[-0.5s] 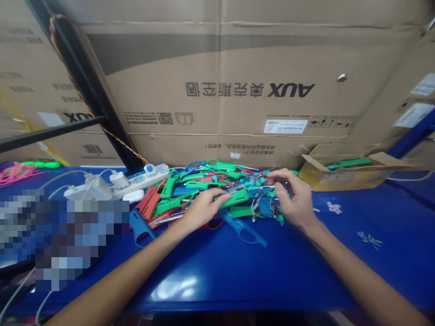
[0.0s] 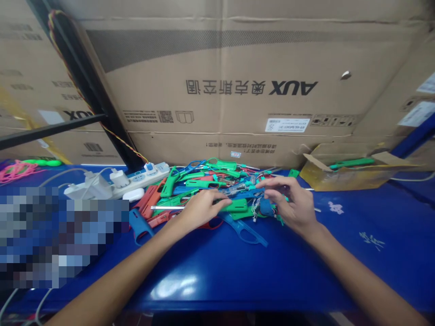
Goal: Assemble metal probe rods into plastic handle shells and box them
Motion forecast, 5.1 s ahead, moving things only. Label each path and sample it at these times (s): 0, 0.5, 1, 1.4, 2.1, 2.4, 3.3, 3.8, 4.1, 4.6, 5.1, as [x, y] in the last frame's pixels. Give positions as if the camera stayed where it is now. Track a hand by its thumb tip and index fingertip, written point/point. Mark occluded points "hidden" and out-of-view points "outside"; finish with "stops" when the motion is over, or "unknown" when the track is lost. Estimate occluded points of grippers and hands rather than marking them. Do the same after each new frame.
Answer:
right hand: [267, 190]/[266, 185] [256, 195]/[255, 193] [254, 196]/[253, 189] [260, 193]/[252, 176] [258, 194]/[249, 183] [262, 190]/[250, 178] [265, 189]/[253, 173] [263, 189]/[253, 171] [262, 190]/[252, 175] stops

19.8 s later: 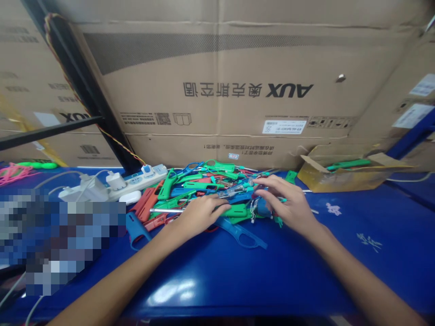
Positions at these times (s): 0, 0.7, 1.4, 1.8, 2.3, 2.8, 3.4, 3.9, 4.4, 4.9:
right hand: [260, 193]/[252, 184] [259, 193]/[253, 187] [261, 192]/[247, 178] [260, 195]/[249, 181] [262, 191]/[250, 182] [262, 194]/[252, 175] [262, 192]/[250, 176] [257, 193]/[252, 182] [261, 193]/[247, 180] [258, 193]/[251, 184]

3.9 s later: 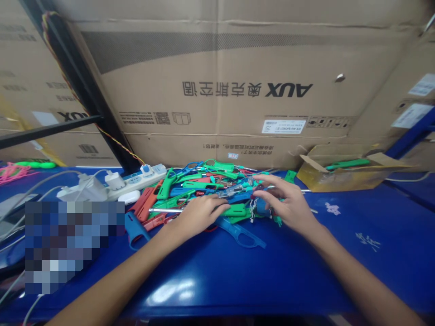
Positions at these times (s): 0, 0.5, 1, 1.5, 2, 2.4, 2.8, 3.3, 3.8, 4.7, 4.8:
green plastic handle shell with metal probe rod: [230, 211] [230, 211] [229, 211] [230, 210] [230, 211] [229, 210] [230, 210] [230, 210] [231, 207] [233, 201] [232, 201]
left hand: [229, 206]/[231, 206] [229, 206]/[230, 207] [229, 206]/[231, 206] [229, 206]/[231, 206] [229, 207]/[230, 206] [229, 206]/[231, 206] [229, 206]/[230, 206] [229, 205]/[230, 207] [230, 203]/[230, 199] [235, 207]/[233, 191] [232, 204]/[227, 197]
right hand: [256, 193]/[251, 181] [261, 192]/[246, 180] [258, 193]/[250, 184] [257, 192]/[252, 184] [259, 193]/[250, 179] [256, 196]/[250, 185] [261, 193]/[249, 178] [254, 197]/[250, 192] [266, 191]/[265, 179] [247, 211]/[248, 203] [248, 210]/[252, 203]

